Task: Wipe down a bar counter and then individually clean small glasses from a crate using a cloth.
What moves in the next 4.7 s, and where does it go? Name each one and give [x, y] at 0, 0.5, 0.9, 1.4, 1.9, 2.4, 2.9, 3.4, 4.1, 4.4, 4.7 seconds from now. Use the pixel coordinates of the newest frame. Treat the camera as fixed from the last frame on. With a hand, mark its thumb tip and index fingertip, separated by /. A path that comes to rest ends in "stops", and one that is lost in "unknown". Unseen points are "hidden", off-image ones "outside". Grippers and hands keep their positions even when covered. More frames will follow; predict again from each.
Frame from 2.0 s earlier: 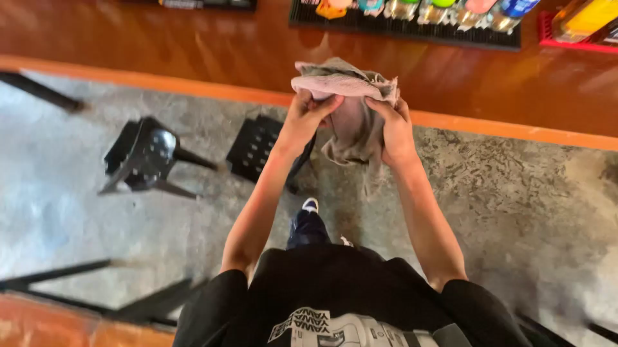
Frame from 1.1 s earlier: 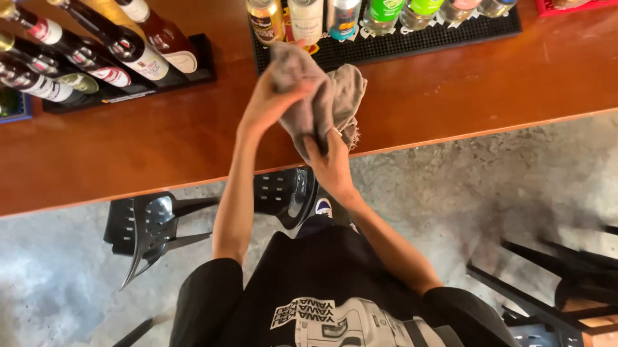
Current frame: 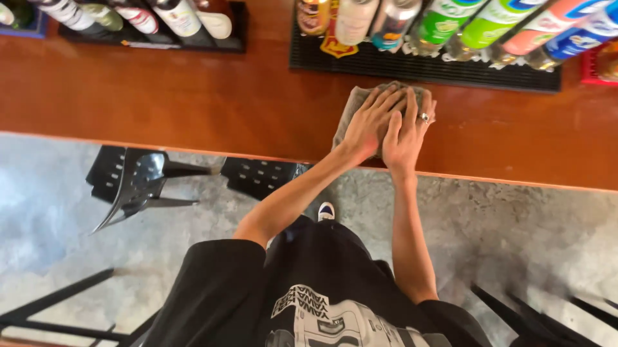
gray cleaning cloth: [380, 120] [303, 115] [162, 102] [59, 83] [20, 77] outside outside outside outside outside outside
left hand: [399, 122]/[409, 95] [315, 120]/[319, 90] [175, 106]/[168, 75] [69, 93]/[53, 55] [21, 82]/[8, 43] outside outside outside [0, 93]/outside outside outside
right hand: [396, 114]/[406, 92] [283, 109]/[315, 79] [135, 102]/[160, 67] [39, 92]/[57, 51] outside/[25, 44] outside outside outside outside outside outside

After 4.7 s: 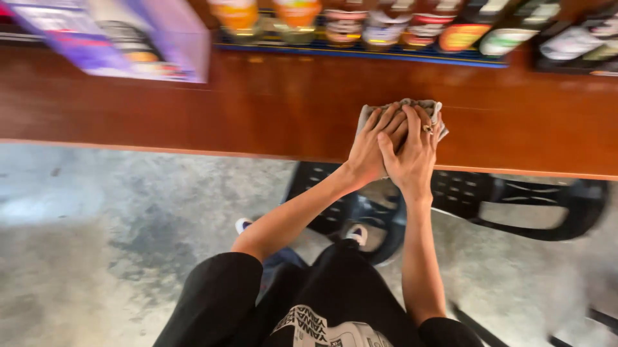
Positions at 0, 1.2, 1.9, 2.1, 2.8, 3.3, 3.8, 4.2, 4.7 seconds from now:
gray cleaning cloth: [400, 133] [177, 110] outside outside outside [25, 113] outside outside outside
left hand: [410, 148]/[413, 115] [188, 133]/[193, 102] outside outside [33, 116]/[23, 81] [45, 126]/[45, 100] outside outside outside
right hand: [382, 132]/[408, 105] [149, 110]/[170, 84] outside outside outside [8, 134]/[16, 78] outside outside outside

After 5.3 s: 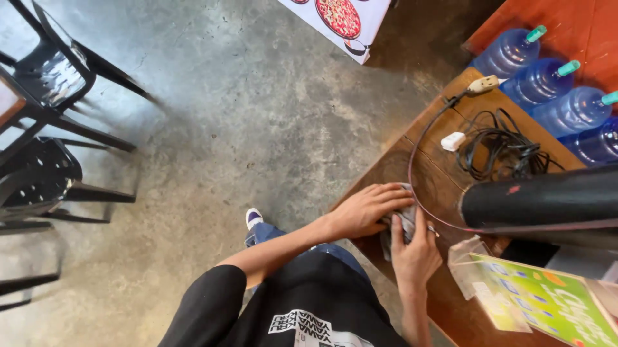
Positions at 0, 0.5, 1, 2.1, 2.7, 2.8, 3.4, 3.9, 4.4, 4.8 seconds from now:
gray cleaning cloth: [403, 220] [321, 210] [218, 95] outside outside outside outside outside outside outside
left hand: [387, 223]/[412, 198] [305, 212]/[333, 197] [203, 92]/[212, 77] outside outside outside outside outside outside outside
right hand: [395, 218]/[417, 204] [324, 208]/[344, 209] [209, 88]/[228, 88] outside outside outside outside outside outside outside

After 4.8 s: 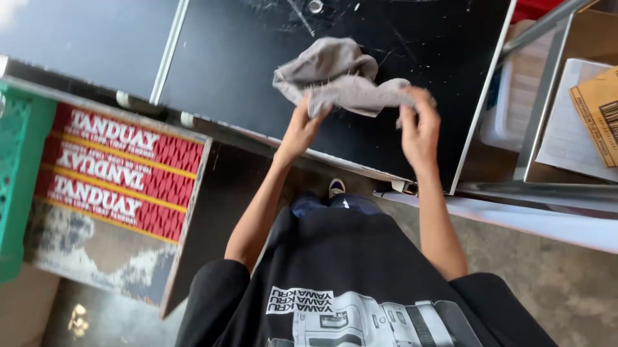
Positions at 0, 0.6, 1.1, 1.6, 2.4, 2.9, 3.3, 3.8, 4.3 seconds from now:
gray cleaning cloth: [338, 82] [313, 36] [330, 32] [301, 69] [310, 13] [316, 38] [308, 76] [321, 53] [326, 57]
left hand: [329, 107]/[333, 94] [284, 10]/[292, 7] [244, 32]/[284, 43] [262, 38]/[279, 45] outside [248, 46]/[254, 58] [240, 94]/[238, 82] [265, 16]/[262, 7] [281, 48]/[260, 33]
right hand: [406, 104]/[403, 90] [335, 62]/[351, 51] [367, 56]/[348, 57] [356, 78]/[355, 81] [423, 27]/[438, 9] [374, 102]/[377, 102] [343, 144]/[349, 128] [390, 63]/[403, 49] [372, 73]/[390, 74]

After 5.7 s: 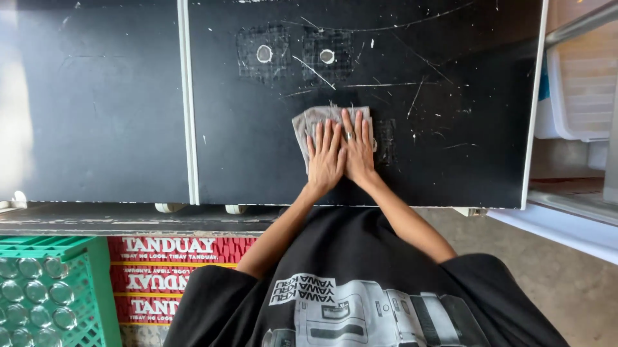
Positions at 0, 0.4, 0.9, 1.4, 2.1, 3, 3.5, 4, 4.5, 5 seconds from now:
gray cleaning cloth: [333, 139] [389, 180] [504, 177] [453, 178] [265, 183] outside [203, 10] [208, 156] [250, 165] [275, 111]
left hand: [345, 151]/[336, 125] [391, 202]/[390, 172] [513, 210]/[526, 170] [445, 200]/[452, 170] [283, 182]/[254, 197] outside [220, 9]/outside [222, 156]/[191, 153] [267, 161]/[240, 156] [296, 121]/[281, 92]
right hand: [335, 147]/[335, 121] [395, 194]/[394, 168] [509, 188]/[523, 164] [443, 194]/[455, 160] [281, 196]/[247, 193] outside [208, 22]/outside [218, 166]/[191, 150] [258, 168]/[241, 151] [279, 122]/[281, 90]

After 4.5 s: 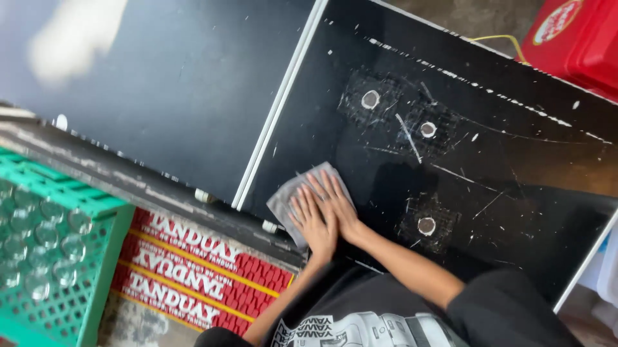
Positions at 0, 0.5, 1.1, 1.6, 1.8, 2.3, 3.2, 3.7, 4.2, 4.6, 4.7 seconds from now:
gray cleaning cloth: [311, 202] [360, 165] [402, 21] [371, 179] [366, 226] [383, 240] [446, 61] [409, 250] [423, 239] [473, 125] [486, 91]
left hand: [330, 208]/[305, 190] [377, 186]/[375, 152] [423, 30]/outside [388, 197]/[384, 165] [382, 241]/[378, 213] [402, 256]/[400, 226] [469, 73]/[476, 38] [425, 271]/[429, 241] [444, 257]/[448, 225] [502, 136]/[511, 101] [518, 99]/[527, 64]
right hand: [315, 207]/[307, 185] [358, 175]/[374, 149] [395, 38]/[417, 4] [368, 183]/[381, 156] [364, 230]/[374, 205] [380, 249]/[392, 223] [437, 69]/[467, 36] [403, 253]/[423, 233] [417, 241]/[438, 218] [465, 129]/[495, 99] [480, 97]/[509, 64]

